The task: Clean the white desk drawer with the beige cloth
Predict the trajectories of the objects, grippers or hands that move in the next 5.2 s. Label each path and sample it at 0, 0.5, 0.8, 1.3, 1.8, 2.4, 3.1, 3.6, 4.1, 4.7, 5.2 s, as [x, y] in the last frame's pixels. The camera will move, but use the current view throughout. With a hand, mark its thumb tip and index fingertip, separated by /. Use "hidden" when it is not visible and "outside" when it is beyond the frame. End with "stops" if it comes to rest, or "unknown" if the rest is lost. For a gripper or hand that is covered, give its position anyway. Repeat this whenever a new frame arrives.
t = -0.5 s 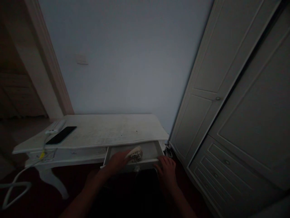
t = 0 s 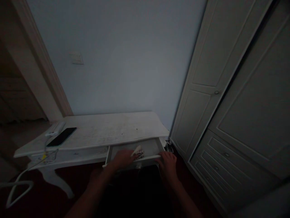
beige patterned cloth: [137, 154] [143, 155] [146, 156] [145, 159] [145, 159] [149, 159] [141, 160] [132, 162] [131, 158] [129, 155] [139, 158]
right hand: [157, 156]/[158, 155] [157, 161]/[159, 160] [157, 161]/[160, 159] [158, 162]/[161, 161] [159, 165]/[161, 163] [159, 163]/[161, 163] [158, 166]/[160, 164] stops

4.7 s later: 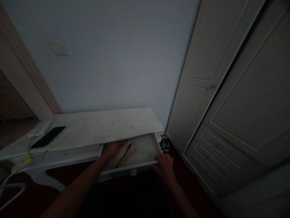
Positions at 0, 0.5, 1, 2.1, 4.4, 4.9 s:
beige patterned cloth: [124, 152] [134, 155] [128, 150] [135, 143] [114, 151] [140, 145]
left hand: [123, 145]/[122, 142] [132, 154]/[130, 148] [121, 153]/[123, 149] [121, 177]/[123, 173] [127, 174]/[124, 169] [126, 173]/[122, 168]
right hand: [153, 163]/[155, 160] [153, 162]/[154, 160] [125, 162]/[128, 154] [117, 150]/[121, 136] [112, 159]/[114, 153] [137, 146]/[142, 139]

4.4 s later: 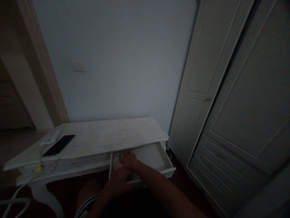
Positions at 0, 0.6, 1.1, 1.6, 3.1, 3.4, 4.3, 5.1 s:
beige patterned cloth: [121, 160] [146, 154] [132, 160] [122, 163] [131, 156] [139, 153] [119, 161] [120, 163]
left hand: [137, 183]/[132, 180] [135, 183]/[130, 178] [135, 184]/[131, 178] [137, 183]/[132, 179] [136, 183]/[129, 182] [136, 183]/[128, 182] [136, 183]/[129, 181] [137, 183]/[135, 174]
right hand: [119, 169]/[120, 163] [143, 155]/[147, 149] [127, 157]/[131, 148] [128, 171]/[124, 167] [126, 153]/[127, 146] [139, 147]/[141, 144] [120, 171]/[118, 156] [122, 170]/[117, 163]

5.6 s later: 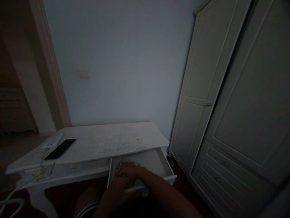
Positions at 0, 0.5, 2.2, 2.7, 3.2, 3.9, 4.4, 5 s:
beige patterned cloth: [122, 168] [122, 167] [145, 160] [130, 165] [119, 169] [141, 169] [140, 165] [125, 168]
left hand: [134, 192]/[130, 187] [135, 192]/[135, 178] [135, 191]/[127, 190] [135, 191]/[129, 188] unknown
right hand: [126, 184]/[118, 179] [120, 178]/[117, 174] [143, 157]/[145, 150] [128, 172]/[130, 160] [121, 180]/[119, 169] [143, 178]/[140, 167] [135, 166]/[137, 154] [116, 176]/[117, 159]

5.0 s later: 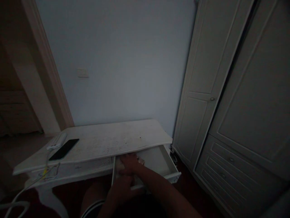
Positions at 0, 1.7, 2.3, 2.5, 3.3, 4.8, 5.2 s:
beige patterned cloth: [129, 165] [133, 164] [133, 170] [133, 174] hidden [164, 161] [162, 165]
left hand: [141, 188]/[133, 187] [139, 189]/[135, 185] [135, 191]/[137, 181] [132, 189]/[132, 184] unknown
right hand: [120, 173]/[121, 157] [117, 172]/[118, 159] [126, 177]/[124, 174] [126, 177]/[124, 174] [124, 190]/[119, 184] [162, 174]/[157, 176] [157, 182]/[150, 176]

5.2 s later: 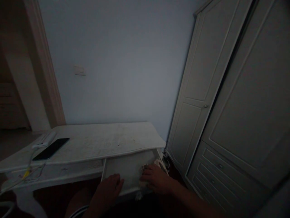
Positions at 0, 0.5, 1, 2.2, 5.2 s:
beige patterned cloth: [153, 170] [138, 173] [139, 175] [133, 177] [131, 169]
right hand: [147, 188]/[140, 181] [132, 195]/[126, 185] [134, 192]/[130, 182] [124, 200]/[122, 186] [119, 165]/[121, 153]

